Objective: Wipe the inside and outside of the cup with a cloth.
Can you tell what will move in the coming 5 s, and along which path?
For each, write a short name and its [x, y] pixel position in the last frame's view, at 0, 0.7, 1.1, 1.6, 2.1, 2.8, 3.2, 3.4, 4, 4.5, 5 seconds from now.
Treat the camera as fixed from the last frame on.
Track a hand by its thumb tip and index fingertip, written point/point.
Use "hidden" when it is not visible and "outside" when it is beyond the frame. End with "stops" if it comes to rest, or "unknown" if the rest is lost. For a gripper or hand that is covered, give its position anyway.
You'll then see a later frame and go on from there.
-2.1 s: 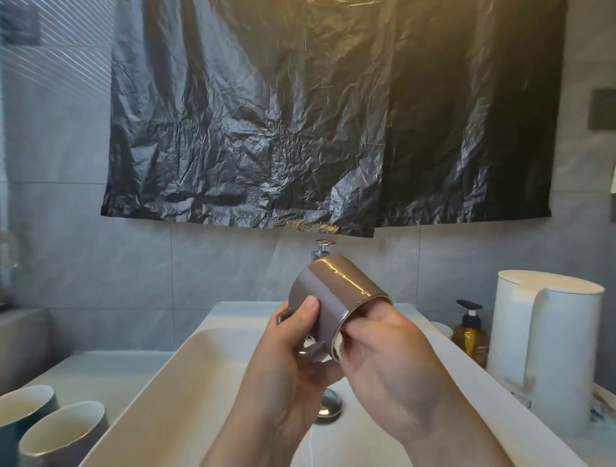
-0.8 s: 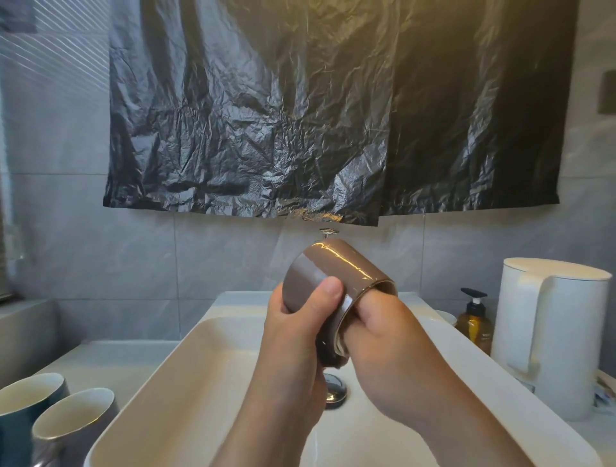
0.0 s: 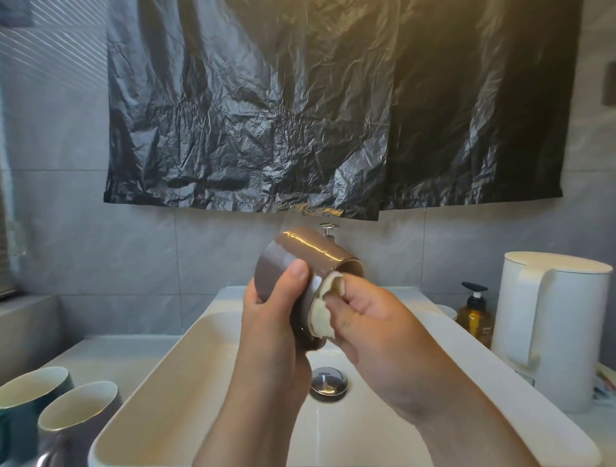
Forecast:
brown ceramic mug: [306, 276] [326, 281] [300, 300] [322, 319] [334, 316] [289, 285] [340, 305] [351, 296] [332, 306] [312, 301] [313, 305]
cream polka-dot cloth: [324, 306] [347, 309] [332, 267] [368, 291] [382, 289] [351, 320] [387, 312] [408, 313] [366, 291] [338, 290] [337, 301]
left hand: [308, 272]/[309, 259] [315, 262]/[323, 266] [289, 270]/[327, 273] [314, 292]/[343, 308] [333, 292]/[351, 288] [268, 257]/[299, 253] [313, 270]/[356, 293] [377, 306]/[331, 254] [329, 289]/[359, 295] [321, 287]/[351, 286] [337, 287]/[347, 297]
right hand: [317, 298]/[285, 285] [341, 285]/[317, 272] [329, 283]/[323, 304] [347, 296]/[371, 286] [364, 288]/[375, 289] [356, 296]/[338, 282] [391, 271]/[383, 296] [401, 272]/[400, 284] [374, 253]/[376, 256] [354, 279]/[344, 264] [337, 284]/[323, 247]

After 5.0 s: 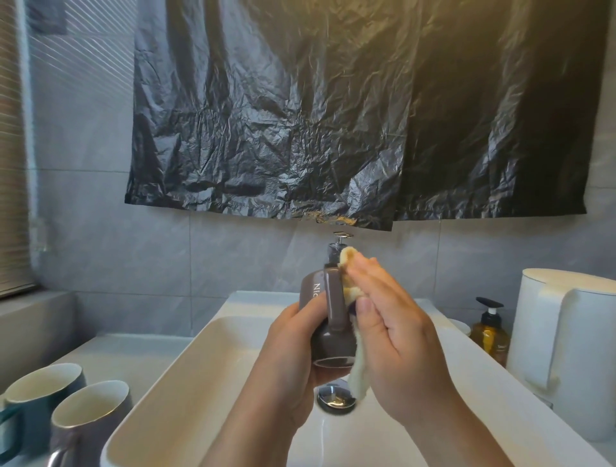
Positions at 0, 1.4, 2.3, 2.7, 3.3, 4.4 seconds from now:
brown ceramic mug: [329, 316] [318, 310] [354, 336] [343, 316] [345, 308] [342, 314]
cream polka-dot cloth: [354, 313] [347, 325] [394, 332] [377, 317] [370, 298] [387, 306]
left hand: [354, 299]/[363, 309] [335, 292]/[342, 297] [328, 272]/[341, 311] [316, 262]/[342, 294] [300, 267]/[328, 304] [281, 278]/[315, 295]
right hand: [355, 295]/[341, 257] [345, 301]/[335, 256] [374, 304]/[386, 305] [377, 283]/[377, 265] [377, 286]/[369, 245] [391, 285]/[373, 254]

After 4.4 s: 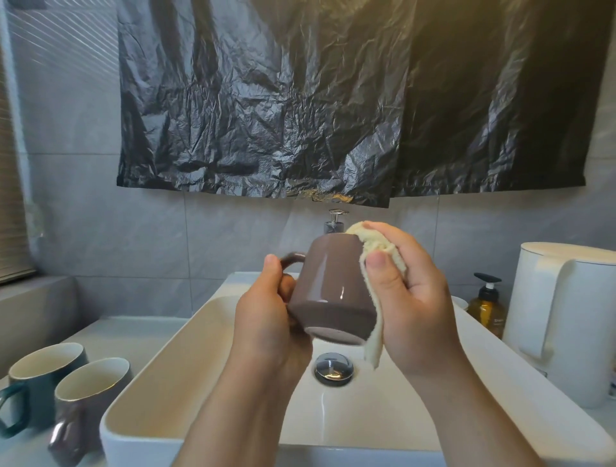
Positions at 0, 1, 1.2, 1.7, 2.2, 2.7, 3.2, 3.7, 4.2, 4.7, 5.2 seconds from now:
brown ceramic mug: [334, 287] [320, 275] [312, 271] [316, 262] [302, 268] [300, 282] [306, 279] [283, 269] [310, 273] [298, 276] [299, 275]
cream polka-dot cloth: [376, 274] [342, 254] [343, 258] [349, 263] [343, 279] [338, 279] [349, 275] [322, 294] [347, 290] [338, 295] [337, 299]
left hand: [272, 253]/[306, 268] [322, 254]/[337, 250] [309, 253]/[319, 250] [301, 250]/[334, 252] [310, 265]/[323, 252] [329, 277]/[313, 254] [332, 309]/[301, 245] [304, 283]/[275, 227] [348, 303]/[307, 231] [326, 281]/[302, 250] [326, 300]/[304, 244]
right hand: [380, 252]/[363, 223] [347, 266]/[344, 224] [345, 264]/[346, 222] [351, 261]/[362, 209] [356, 256]/[341, 266] [341, 265]/[336, 235] [355, 263]/[334, 244] [340, 268]/[329, 292] [355, 252]/[332, 254] [338, 262]/[322, 253] [337, 268]/[319, 270]

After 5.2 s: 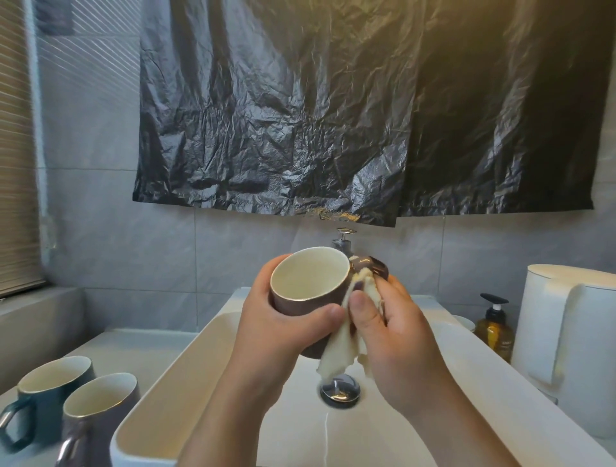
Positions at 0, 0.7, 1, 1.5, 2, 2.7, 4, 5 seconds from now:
brown ceramic mug: [312, 297] [319, 310] [327, 323] [331, 329] [338, 332] [338, 333] [301, 291] [320, 299]
cream polka-dot cloth: [349, 323] [375, 301] [382, 309] [382, 307] [388, 306] [379, 309] [342, 310] [356, 305]
left hand: [339, 324]/[316, 266] [327, 317]/[316, 273] [339, 309]/[330, 283] [339, 302]/[343, 295] [345, 296]/[364, 306] [357, 298]/[359, 298] [270, 265]/[322, 265] [309, 277]/[339, 279]
right hand: [349, 291]/[332, 293] [388, 269]/[366, 271] [377, 277]/[371, 279] [381, 280]/[385, 299] [405, 279]/[380, 289] [398, 277]/[370, 277] [350, 295]/[328, 279] [357, 288]/[339, 263]

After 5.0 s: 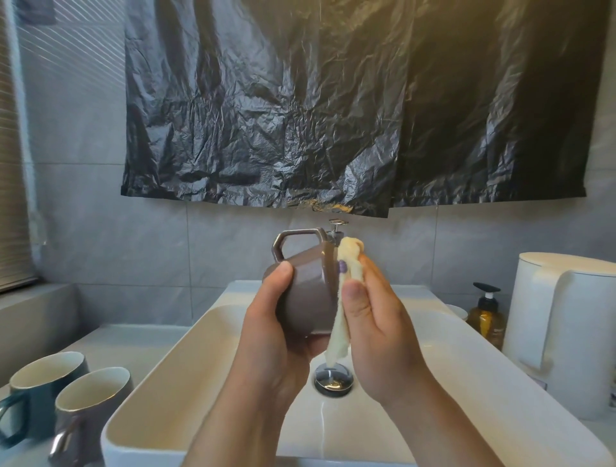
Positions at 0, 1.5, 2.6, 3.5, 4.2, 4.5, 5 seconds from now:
brown ceramic mug: [308, 289] [308, 289] [306, 283] [331, 302] [323, 304] [318, 299] [345, 355]
cream polka-dot cloth: [344, 294] [335, 288] [338, 319] [357, 292] [350, 300] [345, 329] [367, 296]
left hand: [296, 267]/[327, 268] [310, 272]/[337, 275] [314, 274]/[314, 261] [337, 298]/[343, 280] [333, 300]/[334, 279] [323, 288]/[322, 273] [352, 351]/[355, 300]
right hand: [344, 277]/[327, 252] [340, 280]/[337, 234] [350, 282]/[316, 265] [359, 256]/[348, 244] [352, 264]/[337, 261] [360, 271]/[326, 270] [361, 277]/[338, 275]

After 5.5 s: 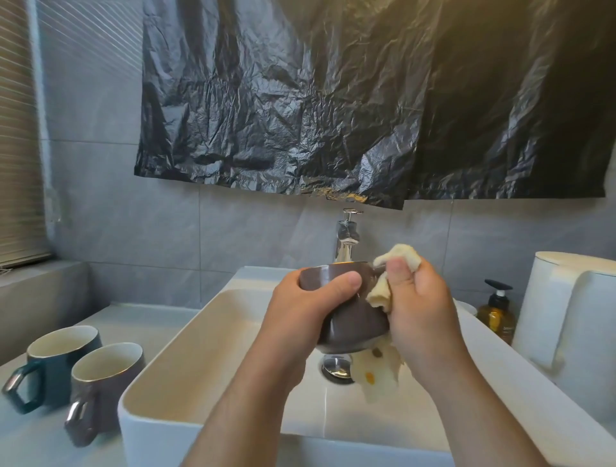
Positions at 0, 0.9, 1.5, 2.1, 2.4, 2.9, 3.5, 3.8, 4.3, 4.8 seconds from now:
brown ceramic mug: [346, 307] [343, 310] [325, 314] [259, 237] [217, 229] [215, 241] [205, 213] [161, 219] [107, 237] [110, 273]
cream polka-dot cloth: [385, 313] [393, 314] [369, 313] [317, 249] [273, 210] [284, 268] stops
left hand: [357, 287]/[355, 283] [357, 286]/[352, 281] [342, 317]/[325, 292] [275, 243]/[253, 227] [231, 241]/[214, 218] [227, 254]/[212, 228] [211, 211]/[201, 194] [127, 203]/[149, 221] [88, 230]/[94, 242] [97, 275]/[104, 268]
right hand: [392, 256]/[376, 267] [390, 256]/[381, 283] [371, 274]/[349, 271] [316, 251]/[311, 241] [271, 217]/[270, 210] [272, 271]/[282, 274] [242, 217]/[239, 227] [203, 216]/[197, 221] [129, 227]/[126, 243] [130, 266]/[125, 275]

